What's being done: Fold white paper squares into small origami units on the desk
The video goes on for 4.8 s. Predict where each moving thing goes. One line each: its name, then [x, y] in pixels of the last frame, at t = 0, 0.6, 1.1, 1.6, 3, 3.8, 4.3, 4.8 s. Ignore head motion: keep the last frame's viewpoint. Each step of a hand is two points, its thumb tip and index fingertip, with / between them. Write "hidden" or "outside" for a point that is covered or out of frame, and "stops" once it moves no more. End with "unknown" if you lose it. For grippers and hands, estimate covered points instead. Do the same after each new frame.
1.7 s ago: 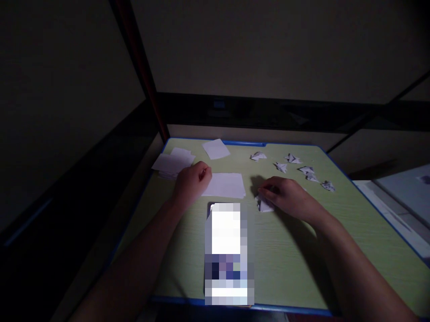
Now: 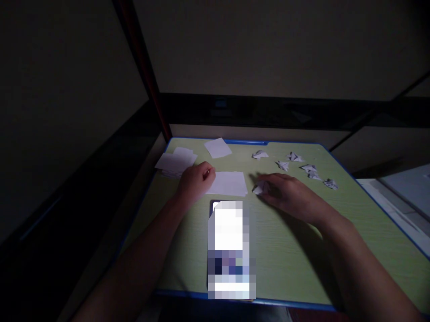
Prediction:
white pointed origami unit: [260, 190] [260, 189] [255, 186] [255, 186] [249, 183] stops
left hand: [212, 171]/[211, 178] [213, 172]/[211, 179] [214, 172]/[211, 180] [214, 173]/[211, 180] [243, 183]/[237, 192] [246, 190]/[240, 195] [248, 189]/[246, 193] [245, 191]/[237, 197]
right hand: [264, 194]/[257, 179] [264, 196]/[257, 177] [262, 192]/[254, 176] [260, 193]/[255, 184] [253, 193]/[248, 174] [244, 198]/[245, 169] [248, 197]/[244, 181] [245, 198]/[246, 170]

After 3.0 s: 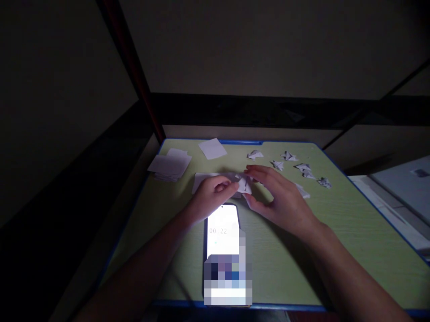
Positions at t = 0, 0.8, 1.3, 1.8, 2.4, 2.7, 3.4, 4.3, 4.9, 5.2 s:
left hand: [237, 185]/[232, 195] [240, 192]/[235, 197] [243, 191]/[241, 195] [240, 193]/[232, 200] [240, 189]/[234, 196] [239, 189]/[235, 192] [243, 197]/[240, 193] [241, 191]/[238, 191] [239, 186]/[234, 188] [239, 187]/[233, 189]
right hand: [248, 195]/[242, 175] [239, 200]/[239, 171] [242, 199]/[238, 183] [240, 200]/[240, 172] [242, 197]/[244, 171] [248, 189]/[247, 179] [244, 190]/[247, 191] stops

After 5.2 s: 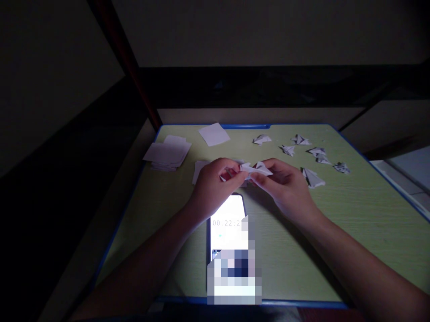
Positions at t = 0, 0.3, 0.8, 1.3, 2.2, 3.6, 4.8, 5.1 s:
left hand: [245, 175]/[238, 177] [246, 176]/[240, 179] [245, 176]/[240, 179] [246, 175]/[240, 181] [245, 176]/[237, 176] [243, 174]/[239, 174] [241, 175]/[244, 175] [236, 179]/[238, 163]
right hand: [250, 177]/[254, 176] [250, 177]/[254, 175] [248, 179]/[253, 177] [249, 178]/[253, 177] [248, 177]/[252, 177] [248, 176]/[252, 175] [257, 176]/[261, 174] [264, 174]/[263, 171]

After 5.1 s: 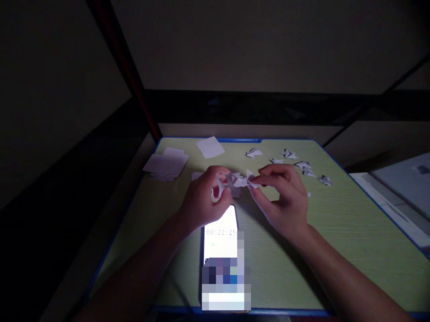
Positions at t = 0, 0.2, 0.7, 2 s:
white pointed origami unit: [240, 181] [238, 182] [237, 184] [255, 206]
left hand: [228, 190]/[230, 176] [236, 194]/[232, 173] [240, 195]/[237, 177] [212, 171]/[212, 163]
right hand: [253, 187]/[251, 184] [254, 188]/[249, 185] [252, 191]/[247, 188] [270, 179]/[266, 176]

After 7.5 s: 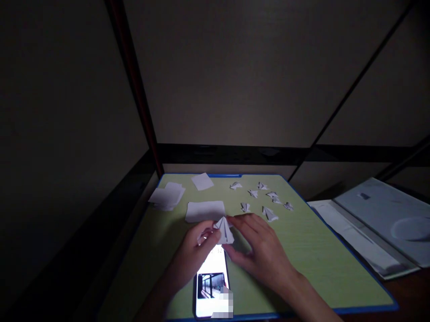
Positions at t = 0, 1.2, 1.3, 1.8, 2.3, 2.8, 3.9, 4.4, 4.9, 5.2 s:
white pointed origami unit: [224, 231] [221, 210] [223, 210] [222, 209] [222, 209] [220, 211] [265, 174] [275, 184] stops
small white folded origami unit: [288, 206] [288, 206] [288, 206] [288, 206] [288, 206] [288, 206] [288, 206] [288, 206] [280, 201] [276, 199]
left hand: [218, 233]/[218, 235] [224, 217]/[225, 221] [225, 219]/[226, 221] [224, 217]/[227, 220] [225, 220]/[227, 217] [222, 215]/[223, 215] [205, 202]/[206, 202] [206, 204]/[206, 204] [206, 205]/[206, 206] [207, 206]/[208, 207]
right hand: [227, 245]/[225, 221] [233, 221]/[227, 210] [233, 221]/[227, 211] [231, 220]/[227, 210] [230, 219]/[227, 210] [225, 219]/[229, 212] [269, 177]/[269, 180] [289, 187]/[290, 188] [274, 203]/[280, 203] [276, 202]/[282, 204]

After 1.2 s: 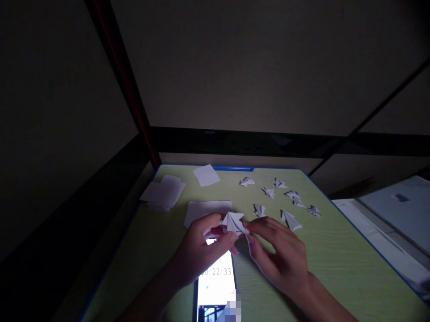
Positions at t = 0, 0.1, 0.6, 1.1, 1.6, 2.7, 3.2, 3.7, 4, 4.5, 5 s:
white pointed origami unit: [233, 224] [235, 224] [234, 222] [233, 220] [230, 222] [286, 169] [296, 181] stops
small white folded origami unit: [314, 211] [314, 211] [314, 211] [314, 211] [314, 211] [314, 211] [314, 211] [304, 205] [299, 201] [298, 202] [299, 206]
left hand: [236, 235]/[238, 239] [238, 237]/[239, 239] [237, 234]/[241, 237] [237, 237]/[241, 231] [233, 228]/[233, 225] [210, 207]/[210, 206] [211, 209]/[210, 208] [210, 211]/[211, 211] [212, 212]/[213, 212] [213, 213]/[215, 215] [214, 214]/[215, 217]
right hand: [249, 239]/[243, 228] [249, 239]/[244, 230] [245, 236]/[242, 225] [244, 235]/[241, 223] [237, 233]/[243, 224] [290, 174]/[290, 177] [312, 185]/[312, 186] [293, 204]/[299, 204] [296, 204]/[303, 206] [309, 207]/[308, 199] unknown

